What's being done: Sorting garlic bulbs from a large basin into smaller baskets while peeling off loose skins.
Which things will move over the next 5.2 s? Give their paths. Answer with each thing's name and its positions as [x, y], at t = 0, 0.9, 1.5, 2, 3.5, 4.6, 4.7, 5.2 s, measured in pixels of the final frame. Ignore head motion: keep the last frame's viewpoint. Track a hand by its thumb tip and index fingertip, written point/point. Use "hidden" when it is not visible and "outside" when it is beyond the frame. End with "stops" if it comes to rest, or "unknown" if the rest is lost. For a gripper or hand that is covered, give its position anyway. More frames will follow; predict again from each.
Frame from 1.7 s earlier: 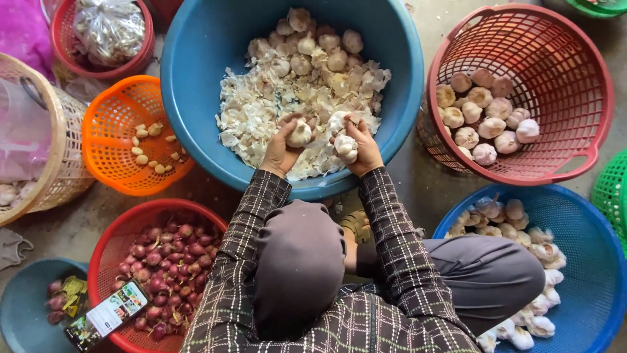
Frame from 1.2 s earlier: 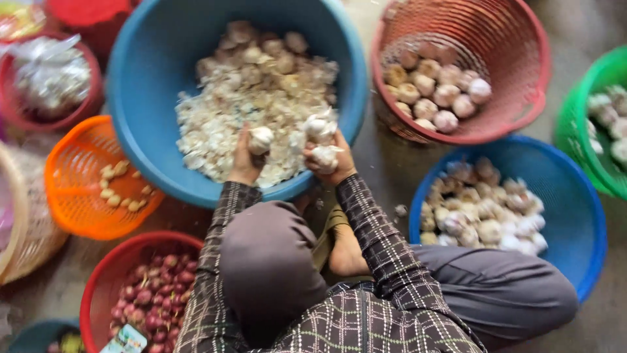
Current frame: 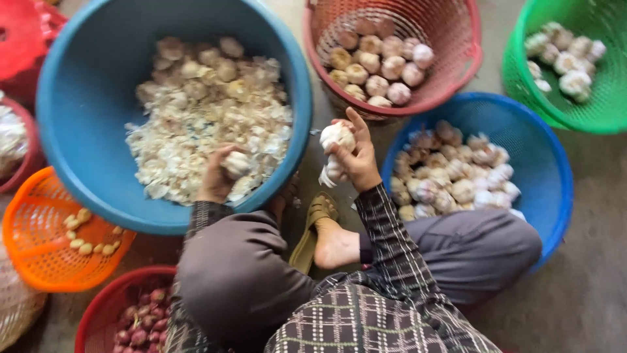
white garlic bulb: [236, 164] [240, 191] [259, 183] [255, 181] [248, 179] [258, 181] [252, 180] hidden
white garlic bulb: [337, 137] [253, 156] [248, 139] [249, 151] [249, 148] [275, 135] [279, 146] [264, 164]
white garlic bulb: [335, 169] [284, 176] [271, 163] [267, 172] [267, 172] [255, 149] [244, 145] [246, 148]
left hand: [227, 142]/[236, 143] [249, 169]/[248, 167] [266, 157]/[264, 168] [239, 149]/[257, 157] [239, 147]/[245, 144] [258, 159]/[250, 134] [249, 158]/[240, 133] [250, 166]/[237, 133]
right hand: [330, 148]/[351, 109] [266, 151]/[257, 138] [261, 136]/[261, 125] [253, 146]/[248, 135] [246, 155]/[244, 131] [292, 108]/[276, 125] [288, 116]/[278, 131] [251, 141]/[248, 142]

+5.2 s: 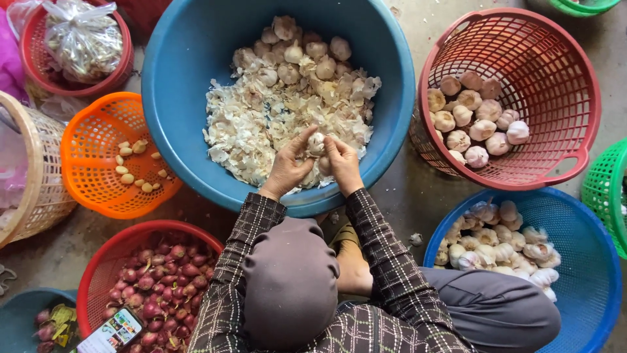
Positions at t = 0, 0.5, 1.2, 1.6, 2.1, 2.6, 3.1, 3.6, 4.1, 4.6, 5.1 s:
white garlic bulb: hidden hidden [304, 177] [302, 176] [299, 175] [296, 174] [301, 139] [327, 142] [320, 144] stops
white garlic bulb: [325, 165] hidden hidden hidden hidden [324, 176] outside hidden hidden hidden hidden
white garlic bulb: [316, 143] [313, 145] [310, 141] [311, 143] [308, 146] [319, 149] outside hidden hidden hidden hidden
left hand: [313, 161]/[318, 127] [305, 163]/[315, 135] [311, 155]/[311, 122] [305, 151]/[313, 126] [312, 150]/[314, 131] [301, 142]/[310, 137] [292, 132]/[301, 121] [310, 138]/[318, 127] [321, 144]/[319, 145] [318, 152]/[303, 120] [317, 151]/[315, 131]
right hand: [323, 138]/[319, 138] [310, 146]/[315, 137] [312, 152]/[315, 133] [313, 149]/[317, 137] [318, 155]/[314, 143] [314, 152]/[318, 140] outside [397, 197]/[400, 175] [333, 133]/[324, 129] stops

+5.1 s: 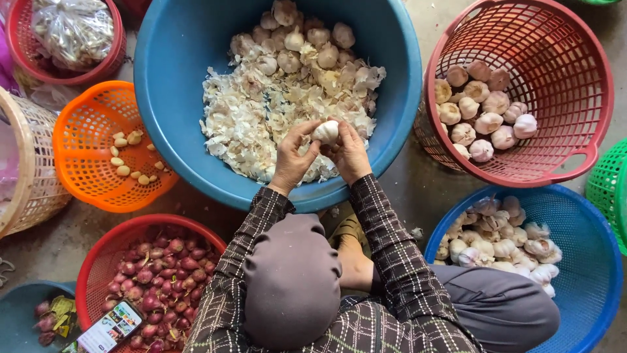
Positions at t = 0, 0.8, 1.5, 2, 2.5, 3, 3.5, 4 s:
white garlic bulb: [326, 131] [320, 143] [324, 140] [326, 135] [322, 136] [328, 147] [322, 141] [319, 136]
left hand: [322, 142]/[321, 121] [321, 149]/[314, 151] [330, 148]/[319, 148] [321, 135]/[315, 123] [318, 141]/[311, 114] [338, 159]/[328, 123] [302, 126]/[321, 128] [323, 141]/[320, 122]
right hand: [342, 121]/[333, 116] [320, 125]/[321, 130] [332, 121]/[325, 133] [341, 118]/[331, 124] [340, 125]/[332, 129] [338, 126]/[333, 139] [338, 118]/[328, 125] [332, 128]/[332, 126]

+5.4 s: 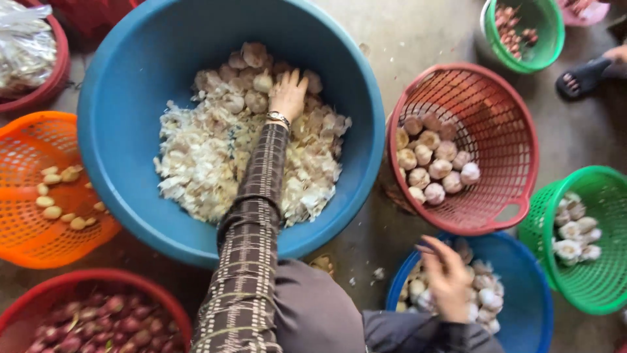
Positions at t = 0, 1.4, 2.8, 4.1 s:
left hand: [299, 95]/[304, 79] [293, 187]/[283, 186] [287, 177]/[283, 180] [284, 178]/[283, 182]
right hand: [426, 258]/[428, 239] [282, 195]/[295, 164] [297, 176]/[300, 187] [302, 173]/[313, 158]

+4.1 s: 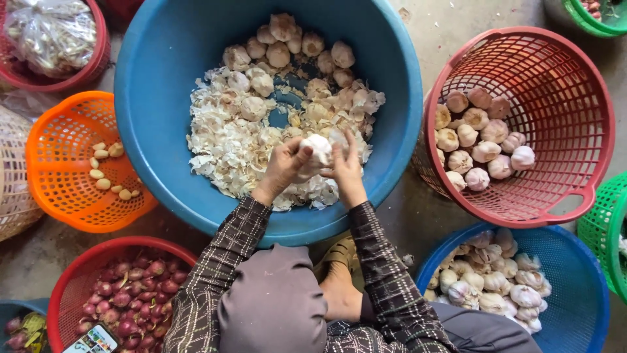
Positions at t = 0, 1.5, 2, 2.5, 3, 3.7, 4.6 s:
white garlic bulb: [315, 151] [332, 188] [327, 188] [334, 178] [338, 173] [336, 187] hidden
white garlic bulb: hidden [317, 170] [314, 160] [326, 146] [328, 141] [333, 157] [511, 222]
left hand: [317, 148]/[316, 151] [324, 156]/[310, 180] [309, 142]/[305, 167] [336, 162]/[326, 158] [305, 137]/[309, 137] [312, 122]/[328, 126] [255, 89]/[258, 93]
right hand: [336, 143]/[348, 129] [329, 152]/[319, 159] [321, 151]/[311, 144] [340, 140]/[335, 130] [346, 138]/[339, 134] [328, 155]/[325, 141] [500, 221]/[521, 215]

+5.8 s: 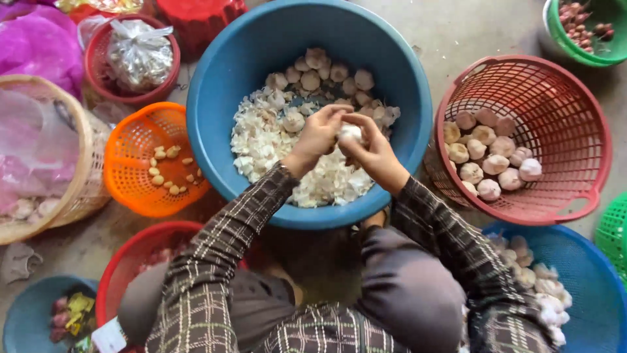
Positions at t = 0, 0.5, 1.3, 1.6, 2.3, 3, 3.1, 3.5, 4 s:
white garlic bulb: [350, 134] [346, 137] [338, 180] [343, 171] [352, 164] [360, 158] [359, 162] [341, 172] [351, 175]
white garlic bulb: [293, 121] [287, 127] [318, 162] [322, 153] hidden hidden hidden [334, 145] [336, 147]
left hand: [340, 111]/[349, 105] [284, 138]/[283, 116] [306, 143]/[320, 148] [328, 156]/[323, 134] [281, 115]/[299, 134] [255, 74]/[255, 52] [259, 87]/[262, 71] [334, 132]/[334, 131] [326, 155]/[324, 116]
right hand: [344, 139]/[344, 116] [361, 135]/[344, 112] [323, 153]/[322, 150] [334, 139]/[332, 145] [318, 160]/[323, 135] [360, 132]/[351, 146] [358, 134]/[351, 147] [330, 147]/[331, 133] [352, 133]/[334, 161]

